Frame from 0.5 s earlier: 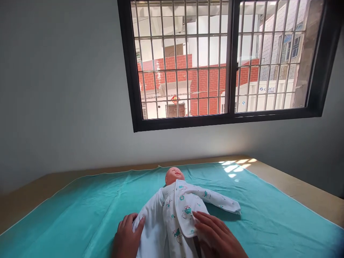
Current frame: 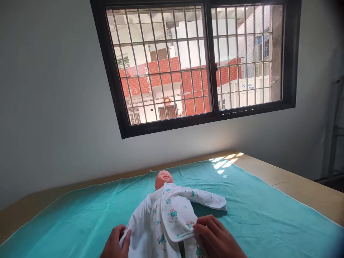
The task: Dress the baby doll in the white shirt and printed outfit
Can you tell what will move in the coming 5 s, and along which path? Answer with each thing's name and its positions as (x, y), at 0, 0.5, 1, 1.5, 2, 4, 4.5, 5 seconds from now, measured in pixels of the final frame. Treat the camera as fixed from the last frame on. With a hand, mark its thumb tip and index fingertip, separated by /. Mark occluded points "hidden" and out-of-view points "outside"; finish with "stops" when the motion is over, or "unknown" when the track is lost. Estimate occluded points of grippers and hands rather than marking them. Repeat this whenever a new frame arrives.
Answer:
white printed baby shirt: (168, 211) (170, 213) (177, 207) (173, 216) (170, 212) (172, 219) (170, 217) (170, 216)
left hand: (125, 230)/(125, 230) (131, 234)/(132, 231) (188, 223)/(191, 228) (157, 203)/(158, 202) (152, 187)/(150, 192) unknown
right hand: (198, 233)/(191, 229) (212, 243)/(210, 249) (206, 255)/(193, 227) (204, 253)/(193, 228) (201, 250)/(192, 226) (204, 257)/(190, 231) (226, 199)/(228, 201) (218, 196)/(218, 195)

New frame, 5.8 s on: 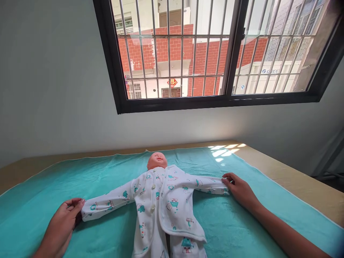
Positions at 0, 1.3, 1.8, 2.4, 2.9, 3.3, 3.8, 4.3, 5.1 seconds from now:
white printed baby shirt: (161, 199) (162, 199) (162, 198) (162, 198) (160, 196) (161, 191) (162, 191) (164, 186) (160, 196)
right hand: (224, 178)/(222, 179) (213, 189)/(206, 182) (214, 189)/(206, 181) (213, 189)/(206, 179) (160, 166)/(168, 173) (164, 164)/(164, 171) (161, 170)/(164, 171) (159, 165)/(161, 166) (157, 165)/(158, 170)

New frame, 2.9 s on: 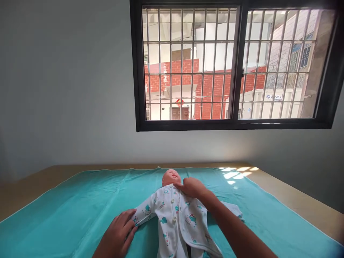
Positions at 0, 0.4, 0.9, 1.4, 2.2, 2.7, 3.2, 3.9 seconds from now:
white printed baby shirt: (176, 213) (177, 208) (179, 207) (180, 202) (177, 212) (179, 214) (178, 217) (179, 218)
right hand: (176, 182)/(183, 190) (179, 182)/(180, 188) (177, 186)/(181, 188) (175, 182)/(177, 183) (174, 181)/(175, 186) (175, 185)/(174, 187) (175, 187)/(174, 188) (173, 190)/(175, 188)

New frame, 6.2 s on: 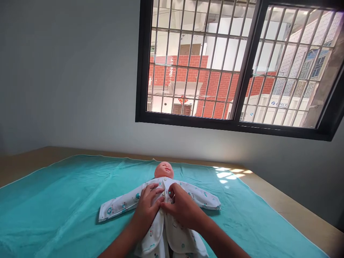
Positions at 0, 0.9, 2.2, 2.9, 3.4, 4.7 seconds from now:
left hand: (162, 197)/(165, 191) (165, 197)/(167, 195) (164, 190)/(162, 193) (164, 193)/(162, 196) stops
right hand: (164, 202)/(170, 197) (172, 187)/(173, 191) (162, 192)/(162, 194) (160, 196)/(163, 194) (161, 199)/(164, 195) (167, 202)/(165, 197)

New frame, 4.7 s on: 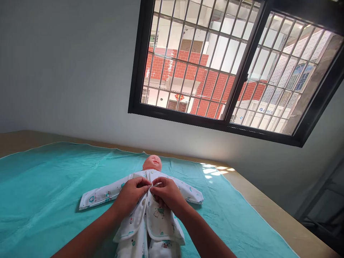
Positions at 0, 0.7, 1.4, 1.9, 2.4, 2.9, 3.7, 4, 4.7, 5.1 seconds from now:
left hand: (151, 185)/(152, 186) (152, 184)/(150, 187) (153, 184)/(156, 185) (150, 185)/(151, 183) (146, 187)/(149, 183) (147, 188)/(148, 183) (149, 187)/(146, 182) (150, 187)/(147, 185) stops
right hand: (153, 192)/(152, 187) (153, 191)/(150, 189) (152, 189)/(153, 189) (154, 189)/(151, 188) (152, 189)/(150, 187) stops

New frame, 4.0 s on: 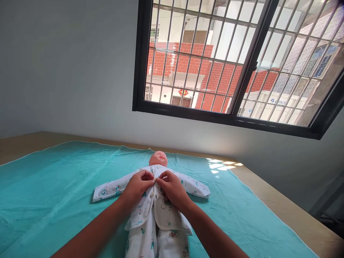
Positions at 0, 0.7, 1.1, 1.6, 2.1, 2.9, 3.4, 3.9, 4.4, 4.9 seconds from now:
left hand: (156, 182)/(153, 180) (158, 181)/(154, 180) (157, 181)/(154, 180) (153, 182)/(154, 183) (152, 196)/(153, 197) (159, 196)/(155, 199) stops
right hand: (158, 180)/(160, 181) (158, 183)/(156, 183) (158, 182)/(156, 185) (159, 187)/(153, 186) (156, 206)/(159, 205) (162, 193)/(164, 202) (160, 190)/(163, 202) (156, 196)/(162, 206) (160, 193)/(164, 204) (162, 193)/(165, 207)

